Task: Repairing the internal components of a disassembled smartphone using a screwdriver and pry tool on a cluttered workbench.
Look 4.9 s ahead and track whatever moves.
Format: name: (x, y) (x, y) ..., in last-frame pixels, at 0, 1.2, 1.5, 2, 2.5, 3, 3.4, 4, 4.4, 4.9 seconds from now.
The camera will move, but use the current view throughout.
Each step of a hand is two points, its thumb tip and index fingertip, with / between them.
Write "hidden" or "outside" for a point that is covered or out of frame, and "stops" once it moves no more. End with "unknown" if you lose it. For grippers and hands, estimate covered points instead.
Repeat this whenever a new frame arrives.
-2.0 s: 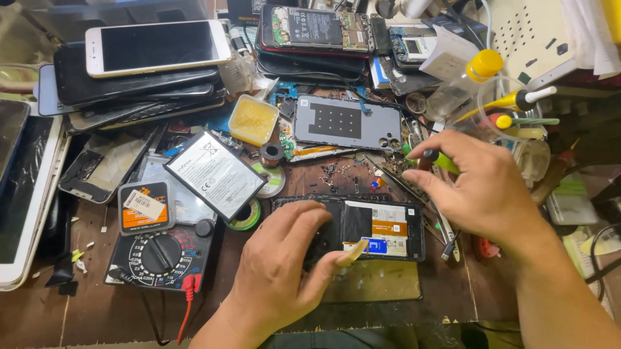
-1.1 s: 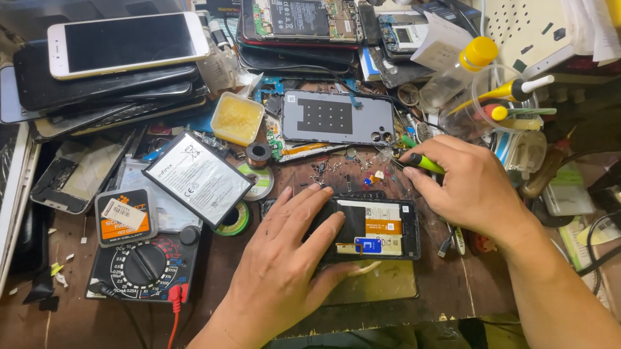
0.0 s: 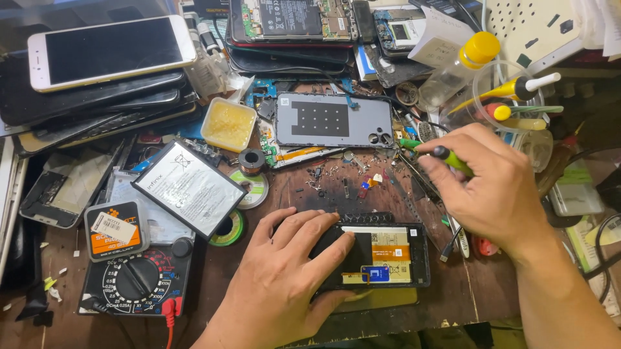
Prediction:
green screwdriver with black cap: (454, 162) (473, 168) (484, 182) (417, 234) (412, 238) (410, 240) (403, 228) (377, 234) (354, 228) (341, 226)
opened black smartphone with exposed battery: (351, 255) (351, 252) (351, 253) (339, 258) (337, 261) (337, 261) (335, 260) (324, 274) (314, 281) (309, 282)
left hand: (347, 292)/(347, 237) (357, 288)/(346, 231) (366, 290)/(342, 227) (330, 252)/(318, 235) (325, 247)/(317, 242) (322, 246)/(318, 243) (318, 244)/(314, 244) (244, 299)/(280, 226) outside/(260, 226) outside/(262, 229)
right hand: (424, 163)/(423, 153) (461, 158)/(467, 155) (494, 174)/(489, 165) (433, 237)/(424, 214) (423, 241)/(417, 220) (424, 242)/(415, 221) (382, 239)/(407, 205) (346, 244)/(394, 194) (324, 243)/(347, 194) (316, 241)/(346, 200)

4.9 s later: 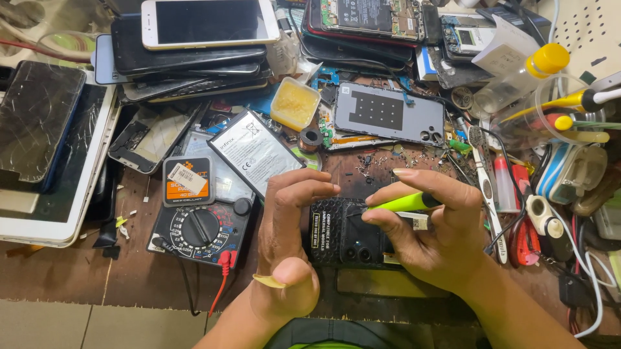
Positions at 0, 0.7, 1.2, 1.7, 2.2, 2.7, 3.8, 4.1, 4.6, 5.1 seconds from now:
green screwdriver with black cap: (400, 204) (394, 208) (366, 200) (365, 202) (363, 205) (361, 207) (434, 185) (556, 151) (529, 180) (519, 180)
opened black smartphone with exposed battery: (384, 236) (385, 238) (393, 239) (402, 241) (402, 249) (405, 248) (411, 235) (418, 233) (418, 228) (417, 227)
left hand: (280, 276)/(331, 192) (276, 279)/(330, 190) (266, 281)/(317, 215) (330, 325)/(356, 246) (328, 312)/(348, 248) (330, 312)/(356, 243) (331, 315)/(358, 242) (346, 302)/(353, 249) (357, 274)/(350, 246) (360, 279)/(349, 247)
right hand: (370, 217)/(410, 178) (359, 215)/(428, 215) (348, 215)/(384, 194) (359, 197)/(414, 203) (341, 212)/(383, 207) (389, 204)/(379, 201) (418, 200)/(422, 196) (549, 137)/(555, 145) (532, 164)/(536, 169) (520, 164)/(523, 167)

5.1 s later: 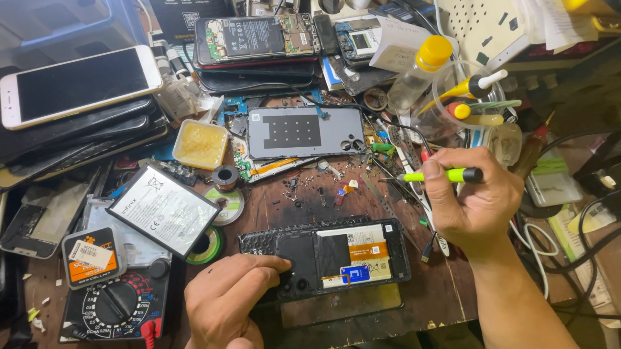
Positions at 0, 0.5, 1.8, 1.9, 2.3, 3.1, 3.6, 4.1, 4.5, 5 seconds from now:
green screwdriver with black cap: (437, 176) (418, 207) (376, 252) (375, 252) (372, 253) (372, 249) (372, 252) (362, 257) (357, 263) (398, 240)
opened black smartphone with exposed battery: (326, 259) (324, 264) (316, 270) (316, 270) (316, 270) (313, 271) (311, 271) (305, 277) stops
left hand: outside/(274, 289) (300, 258)/(283, 241) (289, 251)/(283, 252) (289, 250)/(282, 251) (289, 250)/(284, 250) (282, 254)/(286, 255) (286, 258)/(286, 260) (283, 264)/(281, 262) (281, 265)/(281, 265) (311, 287)/(290, 240)
right hand: (433, 162)/(438, 163) (420, 202)/(422, 199) (387, 256)/(383, 237) (383, 258)/(381, 239) (380, 257)/(378, 241) (376, 251)/(374, 237) (371, 256)/(392, 236) (347, 263)/(390, 230) (342, 267)/(387, 243) (379, 236)/(436, 217)

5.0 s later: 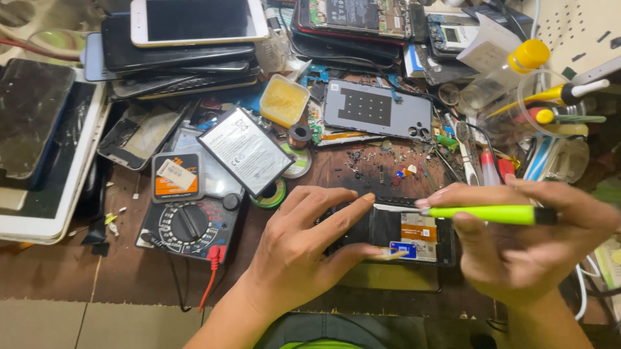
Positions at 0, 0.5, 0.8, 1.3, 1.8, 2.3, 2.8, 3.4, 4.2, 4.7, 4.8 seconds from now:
green screwdriver with black cap: (482, 214) (540, 213) (534, 208) (524, 210) (519, 210) (488, 221) (505, 197) (518, 197) (521, 205) (513, 200) (513, 204)
left hand: (379, 246)/(369, 198) (383, 265)/(380, 187) (381, 264)/(377, 188) (382, 265)/(378, 190) (382, 266)/(378, 191) (383, 266)/(379, 193) (381, 267)/(378, 192) (383, 267)/(377, 198) (381, 273)/(371, 209) stops
right hand: (461, 209)/(529, 196) (519, 213)/(586, 205) (512, 207)/(574, 193) (500, 211)/(552, 185) (496, 210)/(541, 185) (465, 219)/(483, 213) (514, 194)/(535, 181) (511, 199)/(562, 193) (516, 212)/(568, 207) (529, 205)/(559, 200) (519, 207)/(566, 206)

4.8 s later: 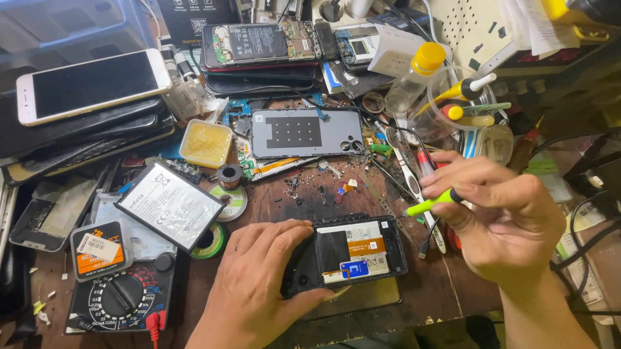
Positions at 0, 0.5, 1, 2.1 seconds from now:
right hand: (436, 205)/(471, 199) (437, 208)/(459, 200) (426, 212)/(470, 196) (426, 209)/(477, 194)

